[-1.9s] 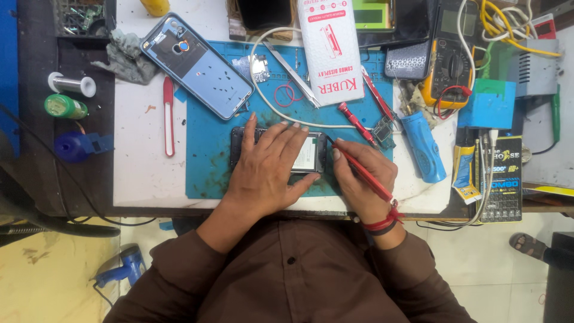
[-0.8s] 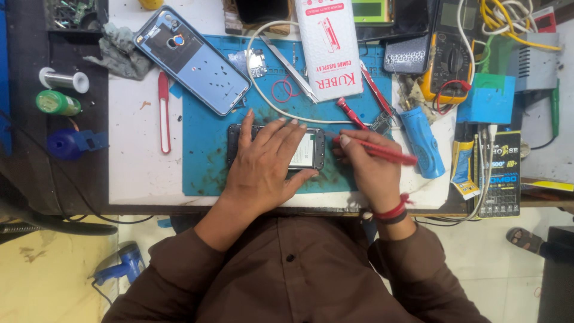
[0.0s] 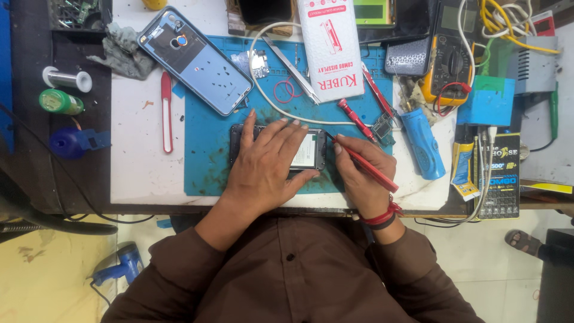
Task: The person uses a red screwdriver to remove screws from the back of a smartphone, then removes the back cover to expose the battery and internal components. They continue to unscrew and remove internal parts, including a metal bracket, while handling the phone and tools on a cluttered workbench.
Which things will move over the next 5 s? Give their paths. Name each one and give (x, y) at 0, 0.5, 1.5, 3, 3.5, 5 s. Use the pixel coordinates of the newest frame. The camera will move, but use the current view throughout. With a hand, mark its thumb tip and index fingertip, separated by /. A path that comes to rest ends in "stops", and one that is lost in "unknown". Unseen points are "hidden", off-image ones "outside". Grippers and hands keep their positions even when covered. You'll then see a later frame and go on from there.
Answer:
black smartphone with exposed battery: (277, 148) (278, 149) (279, 146) (287, 157) stops
long red-handled blade tool: (363, 164) (378, 136) (380, 163) (384, 184) (380, 185) (388, 162)
left hand: (316, 174)/(302, 128) (315, 177)/(304, 129) (315, 176)/(310, 129) (324, 187)/(296, 157) (322, 183)/(299, 160) (318, 184)/(302, 163)
right hand: (338, 147)/(340, 136) (348, 134)/(341, 127) (348, 149)/(346, 134) (353, 159)/(355, 145) (349, 162)/(351, 151) (353, 154)/(349, 145)

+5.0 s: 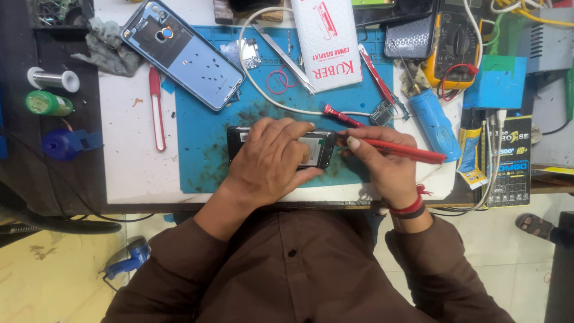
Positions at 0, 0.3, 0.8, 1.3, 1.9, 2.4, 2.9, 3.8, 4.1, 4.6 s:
long red-handled blade tool: (391, 148) (394, 146) (391, 153) (388, 147) (378, 173) (370, 179) (371, 174) (392, 150) (396, 138) (391, 144)
right hand: (354, 141)/(349, 132) (358, 141)/(353, 132) (354, 145)/(352, 134) (354, 138)/(348, 131) (348, 148)/(348, 138) (340, 150)/(347, 140) (342, 149)/(347, 138) (353, 143)/(352, 132) (358, 137)/(356, 129) (354, 140)/(351, 134)

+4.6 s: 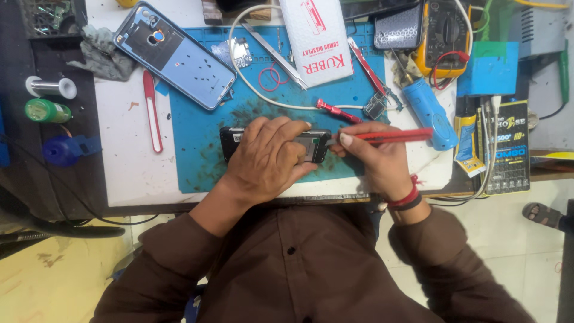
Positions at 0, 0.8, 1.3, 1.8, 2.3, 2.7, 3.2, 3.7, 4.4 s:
black smartphone with exposed battery: (275, 145) (274, 150) (280, 152) (262, 154) (254, 153) (255, 151) (261, 148) stops
long red-handled blade tool: (381, 137) (392, 159) (376, 151) (395, 171) (382, 184) (365, 187) (372, 198) (346, 199) (340, 202)
left hand: (313, 167)/(298, 149) (317, 167)/(301, 154) (315, 186)/(305, 140) (289, 171)/(298, 144) (286, 171)/(290, 146) (283, 164)/(289, 140) (287, 152)/(289, 135) (287, 151)/(286, 146) (287, 155)/(286, 141)
right hand: (345, 135)/(342, 129) (365, 149)/(360, 133) (333, 143)/(335, 124) (380, 152)/(370, 127) (347, 190)/(340, 175) (330, 181)/(330, 166) (338, 174)/(343, 162) (317, 172)/(323, 161) (323, 170)/(323, 168)

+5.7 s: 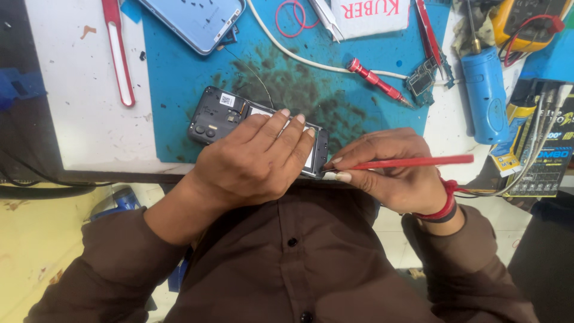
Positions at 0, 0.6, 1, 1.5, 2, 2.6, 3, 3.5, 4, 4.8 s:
black smartphone with exposed battery: (258, 133) (268, 130) (277, 114) (272, 123) (270, 121) (282, 133) (286, 136) stops
long red-handled blade tool: (399, 163) (403, 206) (403, 177) (359, 129) (346, 107) hidden hidden hidden hidden hidden
left hand: (300, 150)/(303, 126) (304, 145)/(315, 108) (314, 146)/(298, 79) (304, 156)/(299, 103) (304, 153)/(296, 100) (313, 157)/(304, 108) (317, 163)/(306, 111) stops
right hand: (341, 178)/(339, 167) (367, 166)/(378, 161) (384, 266)/(420, 126) (362, 132)/(360, 112) (349, 109)/(347, 95) (349, 115)/(351, 102) (336, 117)/(330, 98) (336, 108)/(332, 98) (337, 105)/(331, 94) (338, 99)/(328, 87)

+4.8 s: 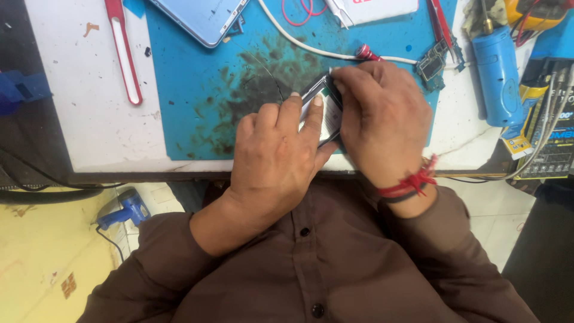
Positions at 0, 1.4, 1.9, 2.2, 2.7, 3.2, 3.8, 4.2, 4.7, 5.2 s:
long red-handled blade tool: hidden (411, 72) (362, 106) (365, 102) (369, 95) (373, 88) (410, 140) (399, 134) stops
left hand: (329, 150)/(317, 100) (315, 159)/(318, 108) (321, 154)/(321, 103) (327, 151)/(321, 101) stops
right hand: (349, 86)/(340, 74) (379, 84)/(397, 50) (367, 106)/(361, 85) (361, 105)/(353, 82) (359, 98)/(350, 82) (376, 92)/(375, 72) (377, 114)/(378, 94) (362, 102)/(364, 85) (359, 104)/(361, 86) (358, 106)/(360, 92)

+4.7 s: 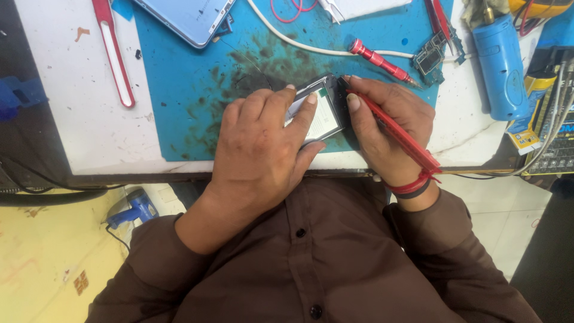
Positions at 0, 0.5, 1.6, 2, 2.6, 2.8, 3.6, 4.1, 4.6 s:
long red-handled blade tool: (391, 127) (391, 131) (389, 149) (396, 163) (399, 179) (422, 153) (385, 139) (384, 143) (422, 117)
left hand: (320, 148)/(312, 96) (320, 149)/(312, 96) (319, 146)/(313, 95) (319, 146)/(313, 97) (319, 144)/(312, 97) (320, 147)/(313, 96) (318, 146)/(311, 96) (319, 146)/(312, 97) (327, 145)/(298, 131)
right hand: (352, 97)/(353, 79) (351, 99)/(352, 84) (354, 111)/(357, 101) (361, 125)/(363, 117) (366, 147)/(367, 139) (383, 125)/(384, 111) (347, 102)/(351, 90) (348, 104)/(351, 94) (372, 101)/(369, 86)

